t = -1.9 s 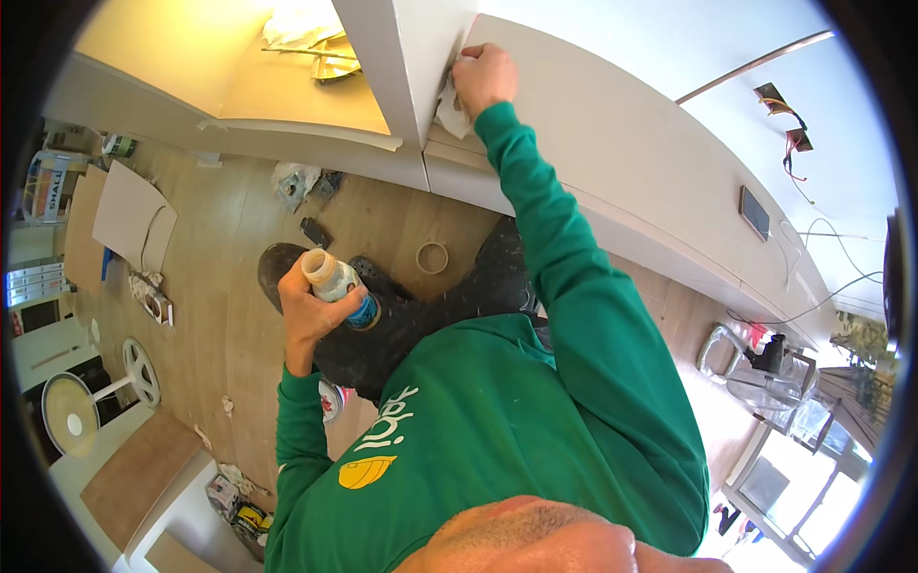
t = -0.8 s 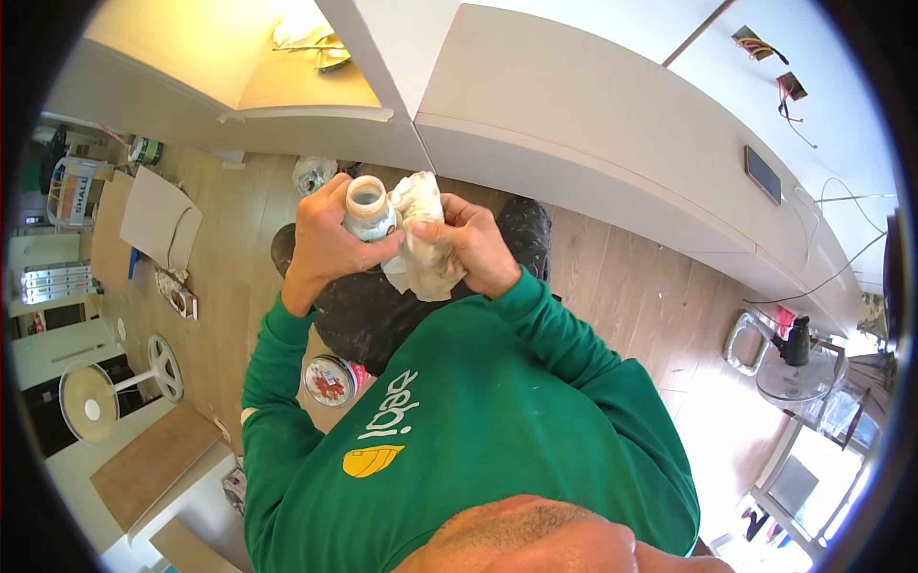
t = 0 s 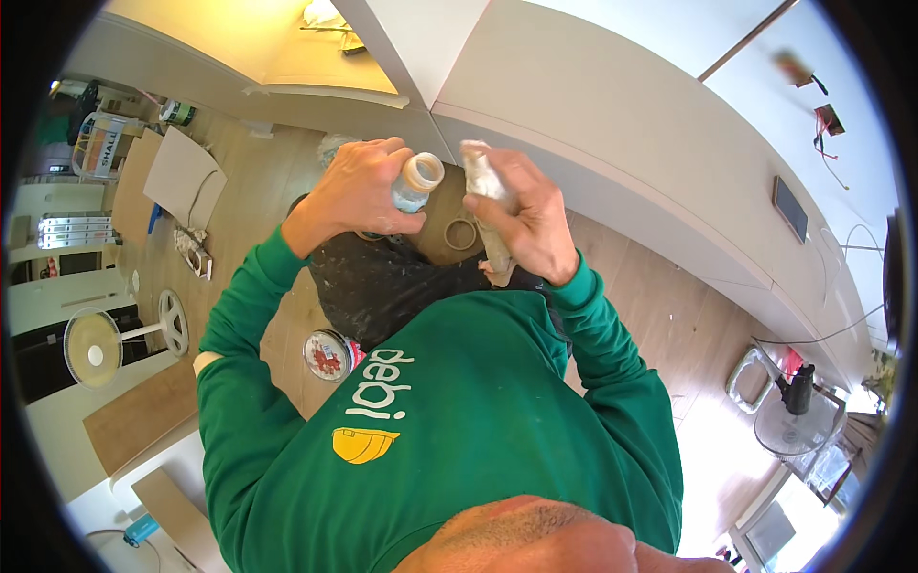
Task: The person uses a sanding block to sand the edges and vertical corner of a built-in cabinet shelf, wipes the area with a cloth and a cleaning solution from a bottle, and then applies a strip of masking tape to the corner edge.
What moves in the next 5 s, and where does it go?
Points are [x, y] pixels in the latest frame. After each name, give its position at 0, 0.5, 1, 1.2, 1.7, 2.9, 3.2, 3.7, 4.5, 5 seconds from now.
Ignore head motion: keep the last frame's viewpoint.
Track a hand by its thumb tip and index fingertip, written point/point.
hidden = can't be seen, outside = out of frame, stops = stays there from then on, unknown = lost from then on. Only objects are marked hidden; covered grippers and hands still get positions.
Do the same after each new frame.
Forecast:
small plastic bottle with blue label: [407, 191] [415, 209] [386, 189] [363, 222] [351, 264] [364, 244] [361, 248] [345, 249] [352, 240] [352, 239]
stained off-white rag: [486, 201] [466, 219] [482, 211] [446, 180] [412, 152] [497, 53] [498, 105] [507, 51] [523, 49] [487, 162]
roll of masking tape: [208, 362] [168, 342] [226, 373] hidden hidden hidden hidden hidden hidden hidden
left hand: [415, 212]/[402, 177] [383, 230]/[387, 198] [403, 212]/[391, 178] [382, 229]/[362, 205] [365, 265]/[348, 248] [378, 246]/[362, 228] [375, 249]/[360, 233] [359, 249]/[343, 233] [365, 242]/[349, 225] [367, 240]/[350, 222]
right hand: [474, 203]/[474, 159] [465, 246]/[448, 213] [470, 182]/[454, 152] [447, 140]/[452, 125] [427, 108]/[437, 97] [493, 36]/[499, 27] [487, 46]/[492, 34] [504, 13]/[505, 7] [513, 11]/[512, 7] [464, 101]/[458, 88]

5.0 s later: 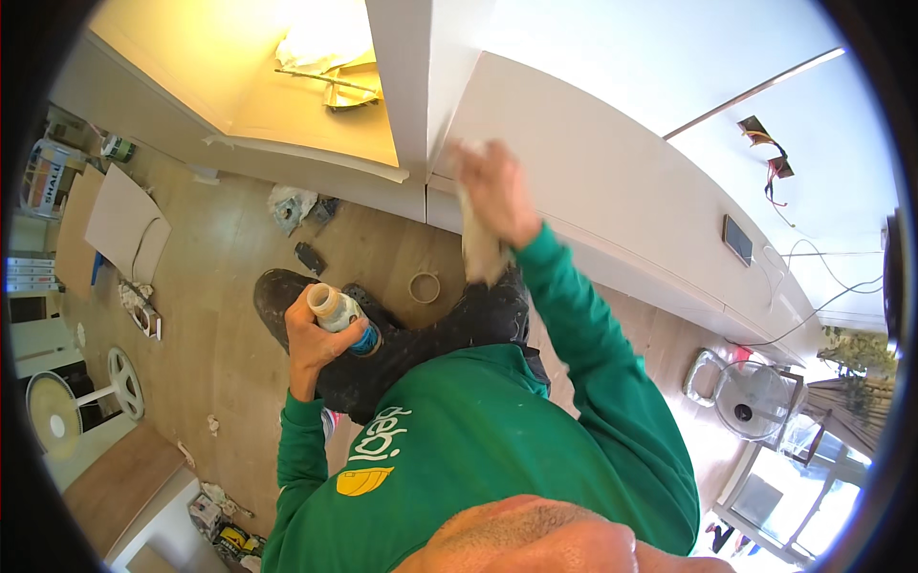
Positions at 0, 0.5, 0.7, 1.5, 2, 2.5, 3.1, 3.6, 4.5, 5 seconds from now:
small plastic bottle with blue label: [344, 319] [340, 322] [343, 329] [338, 336] [344, 342] [321, 339] [284, 372] [275, 371] [292, 350] [294, 340]
stained off-white rag: [479, 236] [486, 114] [466, 227] [489, 270] [477, 137] [472, 316] [386, 256] [365, 234] [492, 238] outside
left hand: [360, 319]/[340, 301] [356, 322]/[338, 302] [357, 328]/[338, 309] [355, 335]/[335, 317] [359, 338]/[339, 322] [340, 337]/[318, 322] [294, 366]/[275, 357] [283, 362]/[265, 353] [308, 345]/[287, 335] [307, 336]/[284, 325]
right hand: [457, 172]/[449, 157] [484, 74]/[483, 71] [451, 156]/[444, 146] [461, 206]/[456, 189] [478, 82]/[479, 85] [430, 272]/[417, 264] [350, 195]/[448, 121] [316, 157]/[430, 72] [478, 167]/[486, 134] unknown

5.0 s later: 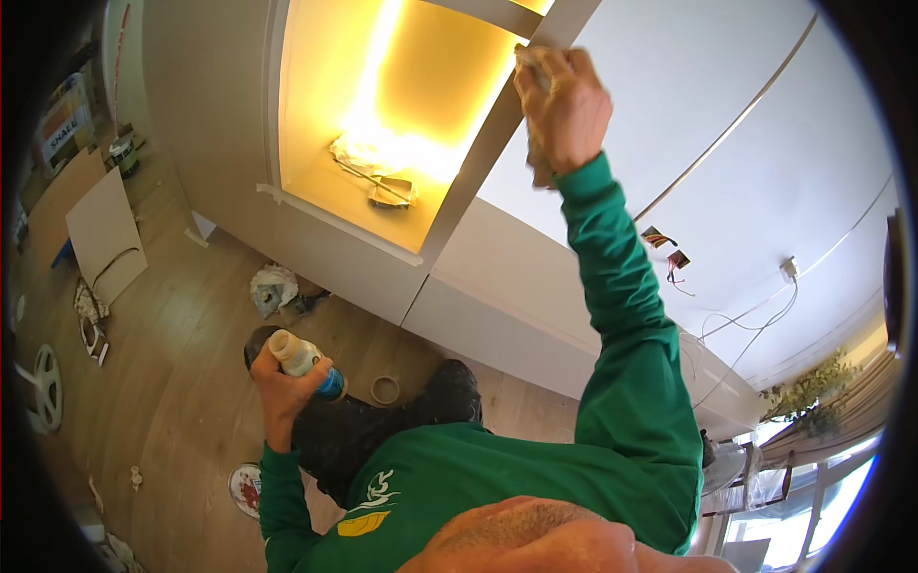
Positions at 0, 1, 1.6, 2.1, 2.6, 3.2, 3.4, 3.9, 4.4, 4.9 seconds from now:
small plastic bottle with blue label: [307, 365] [306, 370] [313, 364] [316, 362] [315, 360] [309, 367] [305, 369] [321, 360] [344, 351] [372, 344]
stained off-white rag: [536, 122] [580, 59] [629, 32] [636, 41] [629, 43] [627, 44] [483, 320] [382, 405] [398, 393] [415, 385]
left hand: [323, 362]/[300, 351] [325, 365]/[303, 353] [333, 360]/[310, 348] [332, 361]/[310, 348] [330, 358]/[308, 344] [327, 364]/[303, 352] [325, 367]/[299, 351] [324, 355]/[302, 333] [331, 349]/[323, 325] [360, 348]/[358, 315]
right hand: [523, 59]/[531, 44] [566, 15]/[568, 7] outside outside outside outside [427, 288]/[419, 262] [331, 396]/[321, 351] [354, 383]/[357, 344] [383, 378]/[388, 335]

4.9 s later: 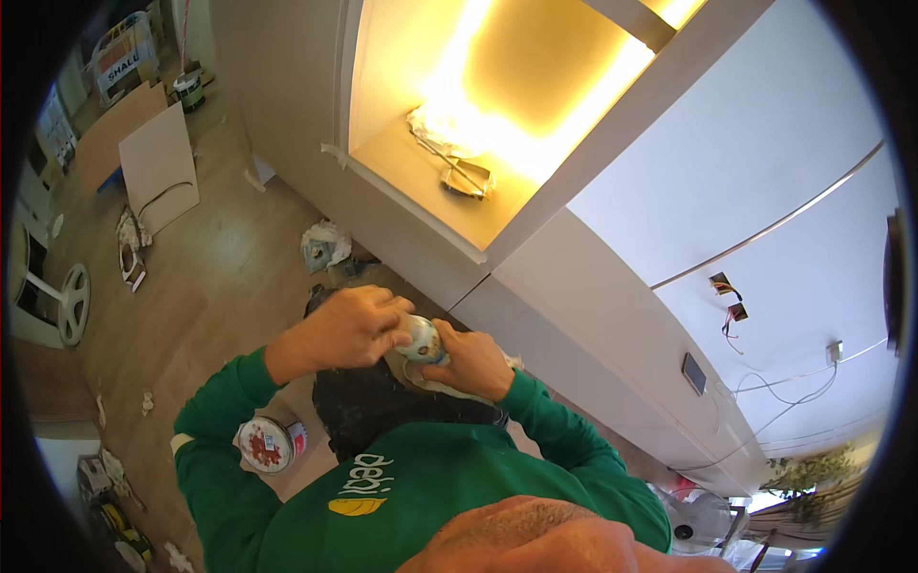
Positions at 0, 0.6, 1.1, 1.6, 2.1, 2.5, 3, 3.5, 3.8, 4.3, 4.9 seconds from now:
small plastic bottle with blue label: [419, 340] [515, 352] [506, 349] [521, 345] [520, 328] [540, 335] [548, 340] [518, 339] [506, 354] [507, 352] [443, 326]
stained off-white rag: [452, 387] [508, 404] [505, 395] [514, 389] [506, 372] [513, 363] [529, 376] [511, 385] [501, 395] [489, 386] [452, 374]
tan bottle cap: hidden [530, 336] [518, 333] [536, 332] [536, 314] [561, 325] [576, 326] [547, 323] [532, 344] [530, 346] [427, 300]
crumpled white cloth: [445, 129] [449, 121] [485, 28] [512, 27] outside outside outside [336, 104] [354, 68] [451, 127] [470, 135]
roll of masking tape: hidden [327, 221] [366, 207] [396, 201] [268, 119] outside [364, 9] [235, 376] [232, 326] [294, 225] [276, 428]
left hand: [406, 346]/[411, 311] [458, 122]/[454, 114] [518, 38]/[495, 30] [537, 46]/[531, 30] outside outside outside [323, 69]/[317, 62] [345, 35]/[354, 39] [462, 117]/[466, 100] [451, 308]/[425, 298]
right hand: [421, 373]/[437, 329] [493, 378]/[515, 346] [496, 378]/[514, 346] [507, 369]/[525, 344] [502, 354]/[520, 325] [518, 352]/[538, 330] [531, 356]/[542, 333] [500, 363]/[506, 337] [493, 376]/[503, 348] [489, 374]/[506, 341] [422, 363]/[446, 320]

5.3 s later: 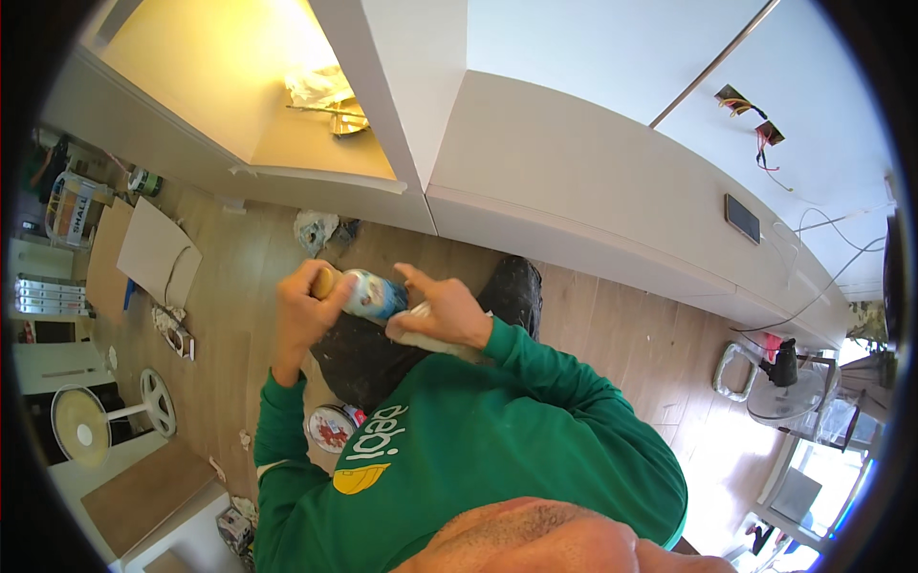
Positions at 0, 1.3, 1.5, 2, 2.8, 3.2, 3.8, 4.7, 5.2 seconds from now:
small plastic bottle with blue label: [367, 294] [399, 266] stops
stained off-white rag: [430, 335] [488, 193] [477, 197] [498, 249] [489, 235] [479, 229] [324, 309] [300, 255] [397, 298]
tan bottle cap: [323, 282] hidden hidden hidden [397, 264] stops
roll of masking tape: [273, 467] [330, 382] [321, 416] [329, 433] [336, 436] [337, 435] [318, 495] [302, 455] [326, 436]
left hand: [352, 282]/[330, 278] [403, 261]/[389, 256] [397, 254]/[380, 246] [386, 259]/[372, 254] [387, 265]/[378, 265] [390, 261]/[380, 263] [311, 316]/[315, 302] [295, 245]/[296, 238] [393, 279]/[390, 281]
right hand: [400, 324]/[401, 271] [461, 142]/[462, 139] [445, 147]/[445, 143] [461, 197]/[456, 193] [450, 196]/[446, 191] [442, 194]/[436, 194] [395, 291]/[393, 279] [483, 300]/[485, 294] [509, 297]/[513, 287]

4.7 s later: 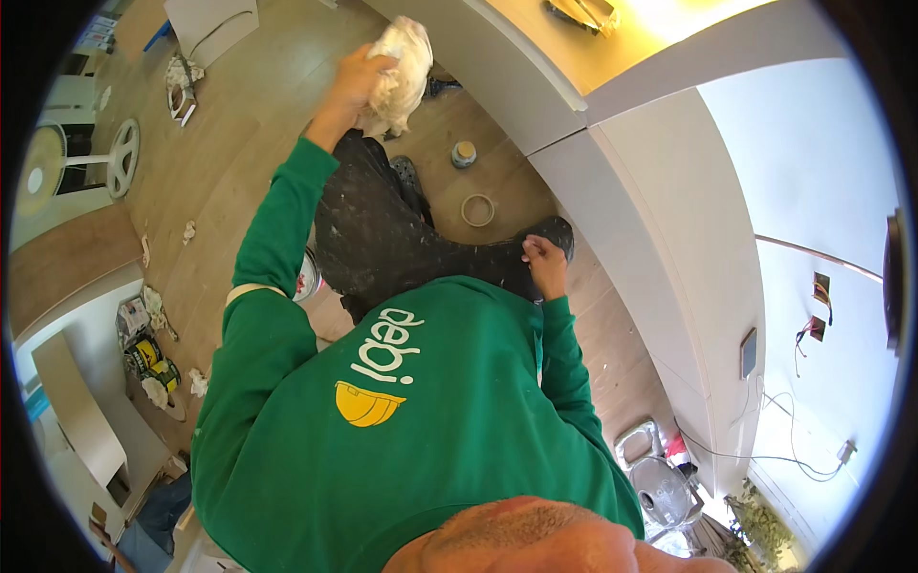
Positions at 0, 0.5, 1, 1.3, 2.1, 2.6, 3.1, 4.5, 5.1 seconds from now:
stained off-white rag: [397, 77] [445, 182] [435, 102] stops
roll of masking tape: [255, 292] [285, 275] [275, 221] [237, 250] [359, 187] [491, 140] hidden hidden hidden
left hand: [402, 64]/[404, 58] [456, 163]/[450, 162] [414, 67]/[399, 70] [400, 162]/[394, 148] [444, 145]/[442, 136] [662, 242]/[715, 186] unknown
right hand: [525, 243]/[527, 238] [544, 257]/[552, 250] [543, 278]/[549, 270] [384, 264]/[372, 192] [396, 172]/[394, 117] [483, 155]/[488, 119] [711, 179]/[600, 159] unknown

